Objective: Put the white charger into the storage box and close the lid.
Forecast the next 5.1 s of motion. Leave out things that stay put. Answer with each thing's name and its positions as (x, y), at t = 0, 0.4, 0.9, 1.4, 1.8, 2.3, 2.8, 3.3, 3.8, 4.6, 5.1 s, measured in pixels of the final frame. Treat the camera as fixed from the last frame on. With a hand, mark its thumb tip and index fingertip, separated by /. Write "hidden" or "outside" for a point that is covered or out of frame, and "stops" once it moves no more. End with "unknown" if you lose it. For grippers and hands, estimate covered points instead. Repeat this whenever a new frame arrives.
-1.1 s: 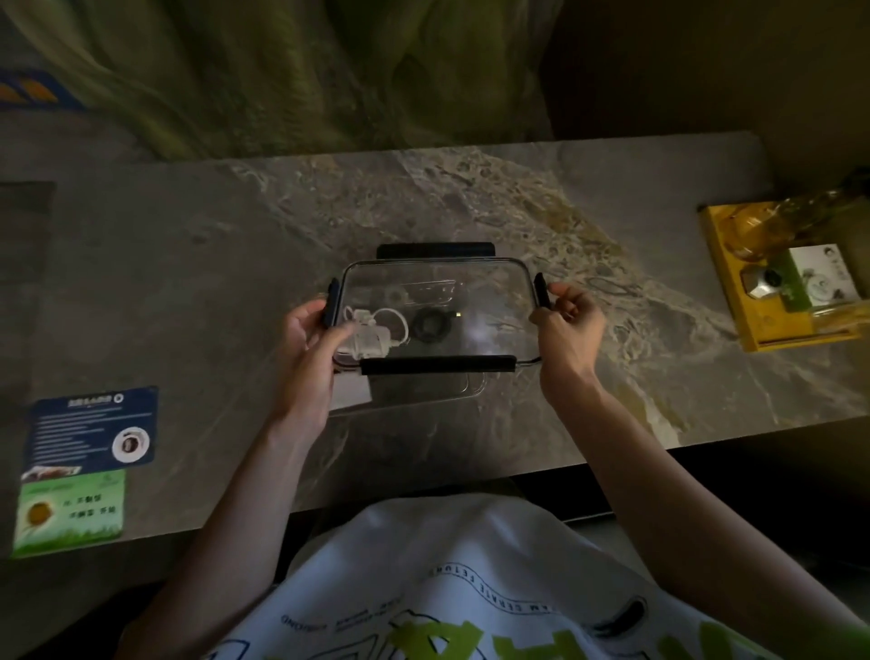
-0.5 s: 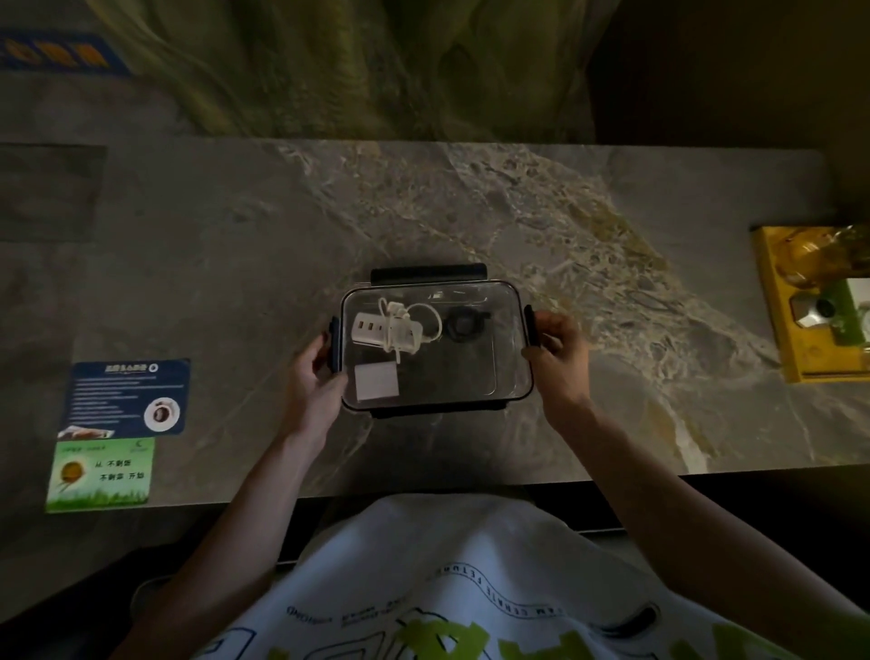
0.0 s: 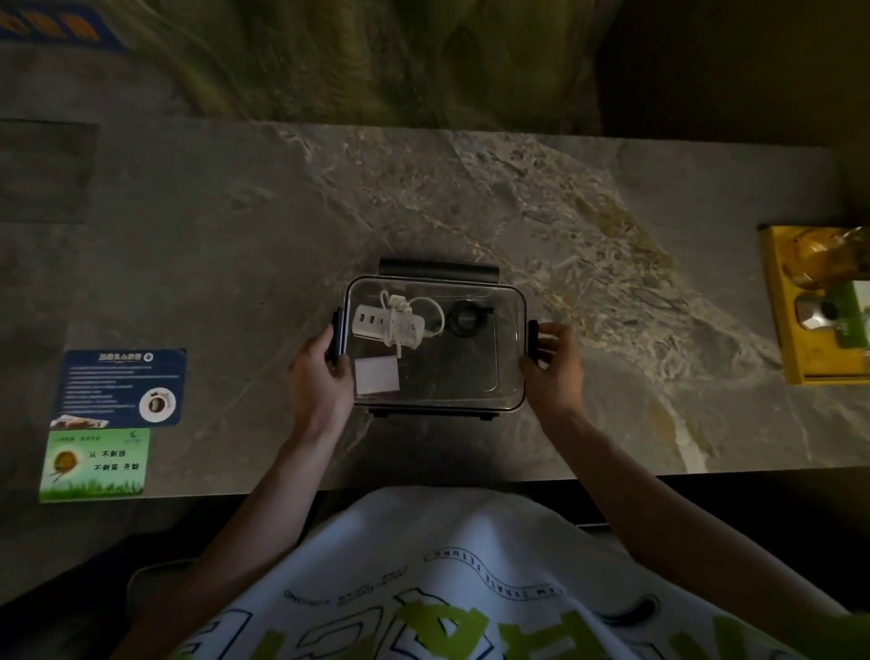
left hand: (345, 356)/(329, 323) (343, 356)/(329, 326) (336, 346)/(322, 314) (340, 353)/(326, 323) (344, 351)/(316, 312) (410, 351)/(356, 296) (410, 355)/(357, 296) (408, 355)/(360, 295) (409, 409)/(363, 293) (401, 418)/(364, 295) (405, 419)/(362, 299)
right hand: (524, 355)/(535, 331) (526, 351)/(537, 329) (525, 341)/(531, 318) (520, 338)/(525, 319) (520, 341)/(533, 312) (478, 360)/(512, 289) (476, 359)/(515, 296) (477, 358)/(513, 294) (468, 399)/(511, 299) (466, 411)/(511, 300) (464, 411)/(509, 301)

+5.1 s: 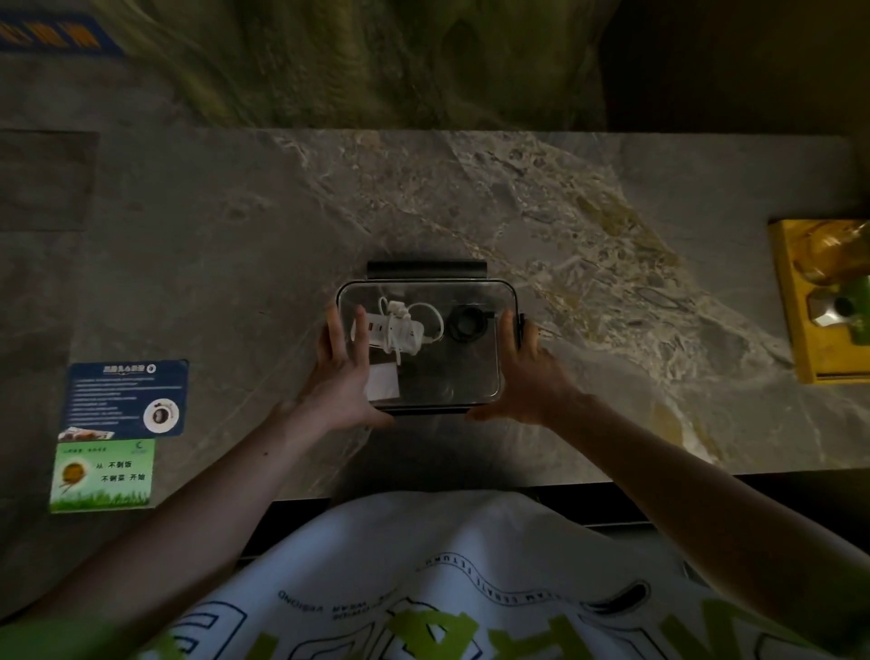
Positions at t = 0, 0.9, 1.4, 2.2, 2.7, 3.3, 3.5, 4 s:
left hand: (404, 428)/(358, 308) (421, 388)/(398, 275) (422, 390)/(400, 274) (421, 390)/(400, 275) (421, 387)/(401, 273) (422, 388)/(401, 272) (421, 383)/(401, 286) (397, 379)/(396, 314)
right hand: (464, 419)/(508, 307) (451, 366)/(475, 270) (452, 368)/(475, 269) (454, 370)/(473, 266) (456, 369)/(475, 268) (456, 360)/(475, 269) (460, 348)/(479, 285) (458, 358)/(479, 301)

